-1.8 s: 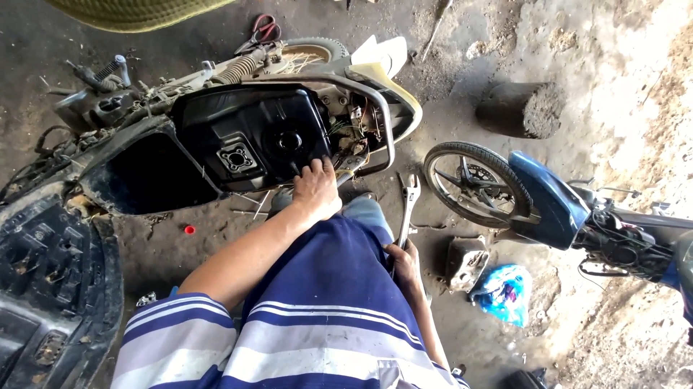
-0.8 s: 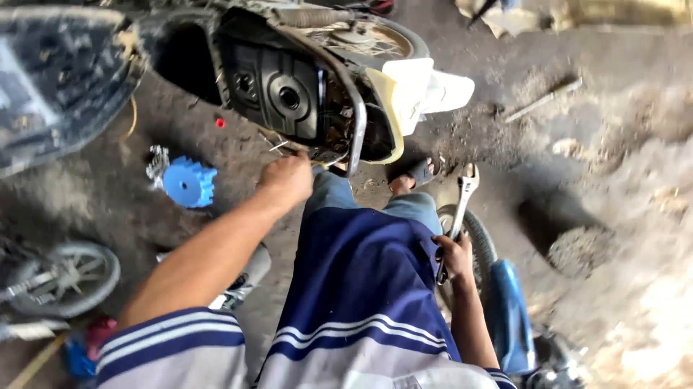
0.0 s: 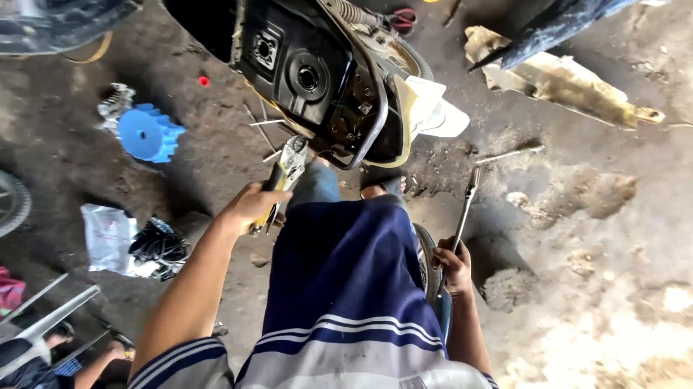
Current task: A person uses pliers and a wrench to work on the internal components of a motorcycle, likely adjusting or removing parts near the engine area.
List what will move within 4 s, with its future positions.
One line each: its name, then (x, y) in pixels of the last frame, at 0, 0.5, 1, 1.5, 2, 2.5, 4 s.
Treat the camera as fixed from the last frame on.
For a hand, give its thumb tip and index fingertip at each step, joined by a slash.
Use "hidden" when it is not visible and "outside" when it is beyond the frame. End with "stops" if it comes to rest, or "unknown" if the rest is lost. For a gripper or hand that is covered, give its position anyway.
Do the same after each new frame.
yellow-handled locking pliers: (279, 182) (267, 137) (269, 144) (224, 149) (247, 204) (194, 268) (210, 262)
silver adjustable wrench: (462, 219) (409, 172) (362, 184) (326, 224) (286, 191) stops
left hand: (291, 193)/(283, 192) (264, 159)/(258, 158) (251, 165)/(256, 163) (204, 165)/(224, 154) (209, 211)/(244, 197) (166, 229)/(181, 228) (174, 245)/(171, 243)
right hand: (435, 249)/(443, 252) (392, 185)/(395, 192) (369, 192)/(360, 200) (326, 226)/(326, 230) (300, 227)/(292, 206) (256, 283)/(248, 250) (270, 320)/(263, 264)

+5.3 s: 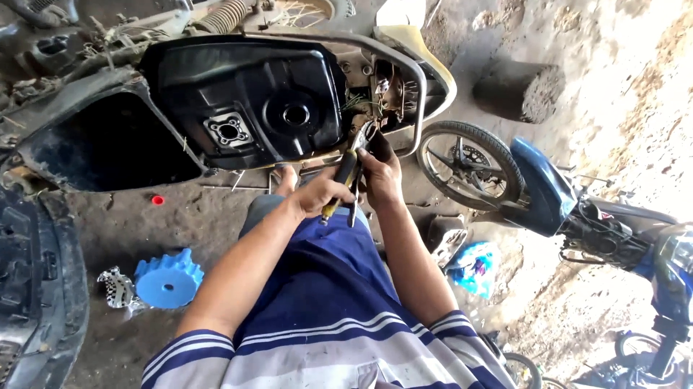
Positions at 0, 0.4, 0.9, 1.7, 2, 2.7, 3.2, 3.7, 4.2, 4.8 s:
yellow-handled locking pliers: (349, 170) (349, 163) (346, 165) (355, 205) (319, 195) (318, 195) (343, 171) (344, 164) (347, 161) (336, 157)
left hand: (361, 202)/(363, 185) (358, 191)/(356, 183) (346, 197)/(346, 183) (312, 247)/(329, 263) (297, 247)/(294, 253) (320, 237)/(308, 203) (356, 194)/(354, 180) (351, 184)/(351, 178) (350, 190)/(352, 182) (334, 203)/(331, 204)
right hand: (354, 151)/(367, 131) (357, 143)/(374, 126) (358, 136)/(372, 126) (399, 165)/(347, 133) (347, 148)/(322, 119) (326, 145)/(330, 143) (354, 145)/(360, 132) (358, 137)/(365, 124) (325, 145)/(347, 134) (330, 143)/(350, 141)

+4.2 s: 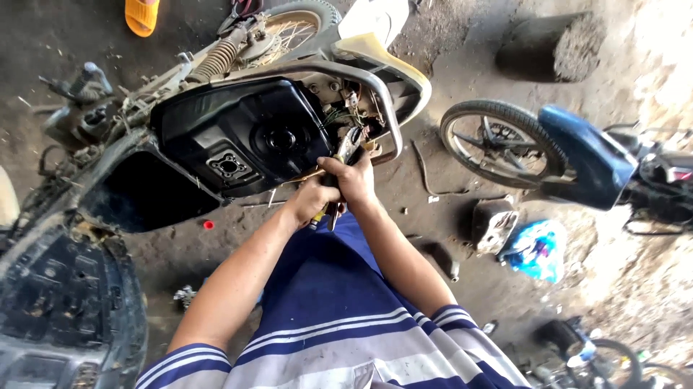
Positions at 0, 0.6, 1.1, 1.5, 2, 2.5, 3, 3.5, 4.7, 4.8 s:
yellow-handled locking pliers: (339, 173) (327, 171) (328, 173) (336, 170) (339, 169) (338, 168) (325, 156) (316, 150) (307, 141) (310, 136)
left hand: (346, 200)/(350, 191) (334, 215)/(332, 215) (331, 209)/(329, 216) (345, 192)/(343, 201) (344, 181)/(338, 187) (346, 183)/(323, 179) (328, 176)/(320, 168) (309, 168)/(317, 149) (292, 155)/(289, 149) (296, 140)/(290, 127)
right hand: (312, 162)/(336, 146) (314, 161)/(340, 153) (311, 158)/(320, 163) (362, 156)/(374, 145) (359, 149)/(361, 150) (361, 153)/(357, 138) (346, 190)/(362, 161) (349, 169)/(353, 141) (313, 173)/(296, 172) (309, 167)/(285, 168)

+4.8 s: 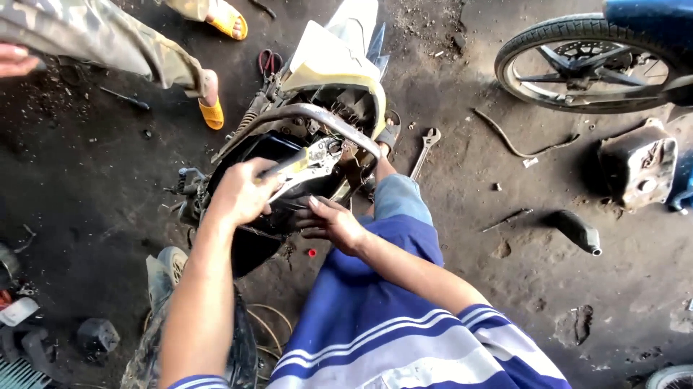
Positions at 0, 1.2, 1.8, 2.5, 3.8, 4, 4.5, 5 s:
yellow-handled locking pliers: (297, 173) (326, 187) (308, 183) (353, 192) (362, 175) (358, 174) (355, 196) (350, 186)
left hand: (280, 183)/(281, 171) (320, 222)/(313, 214) (297, 192)/(288, 201) (363, 209)/(351, 213) (349, 196)/(364, 202) (340, 198)/(354, 196) (368, 227)/(375, 215) (341, 219)/(352, 207)
right hand: (309, 198)/(301, 202) (320, 199)/(322, 198) (307, 202)/(295, 204) (371, 204)/(360, 203) (385, 190)/(374, 204) (398, 187)/(388, 201) (390, 196)/(390, 192) (369, 148)/(372, 140)

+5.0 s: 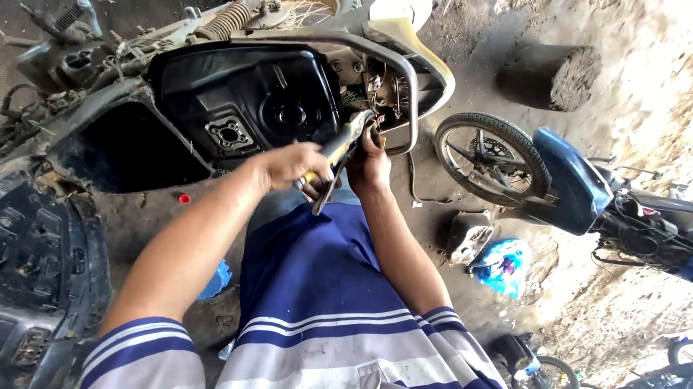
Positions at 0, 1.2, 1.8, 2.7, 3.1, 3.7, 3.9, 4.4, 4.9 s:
yellow-handled locking pliers: (338, 153) (356, 161) (333, 139) (354, 163) (340, 153) (351, 164) (352, 165) (333, 143) (350, 162)
left hand: (333, 183)/(341, 176) (360, 203)/(363, 193) (335, 161)/(333, 165) (360, 204)/(358, 199) (345, 182)/(339, 180) (358, 209)/(353, 195) (360, 206)/(356, 198) (327, 173)/(326, 172) (351, 204)/(350, 189)
right hand: (367, 129)/(368, 124) (346, 143)/(356, 141) (354, 135)/(346, 136) (357, 144)/(359, 137) (351, 142)/(350, 137) (354, 143)/(357, 138) (355, 145)/(357, 140) (340, 154)/(345, 135) (343, 150)/(352, 142)

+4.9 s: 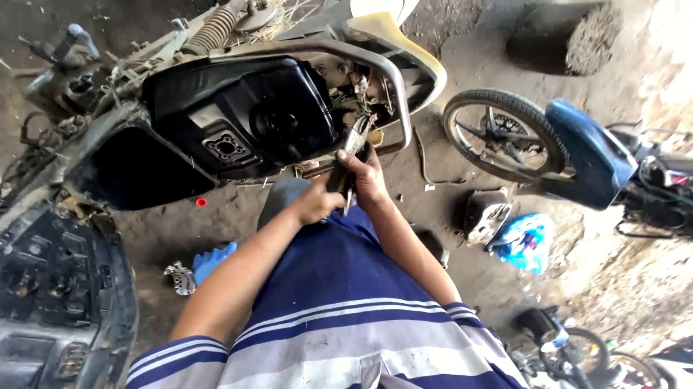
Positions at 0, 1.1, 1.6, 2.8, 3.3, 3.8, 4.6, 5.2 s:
yellow-handled locking pliers: (348, 160) (347, 161) (319, 107) (325, 160) (323, 122) (315, 172) (364, 168) (368, 163)
left hand: (353, 202)/(351, 187) (353, 192)/(345, 194) (335, 101)/(309, 102) (329, 199)/(315, 178) (318, 119)/(311, 113) (306, 210)/(294, 190) (382, 211)/(389, 194) (376, 206)/(383, 196)
right hand: (338, 150)/(348, 139) (328, 152)/(344, 141) (347, 126)/(319, 129) (310, 177)/(300, 166) (303, 121)/(288, 117) (311, 169)/(311, 144) (332, 168)/(354, 157) (353, 157)/(387, 139)

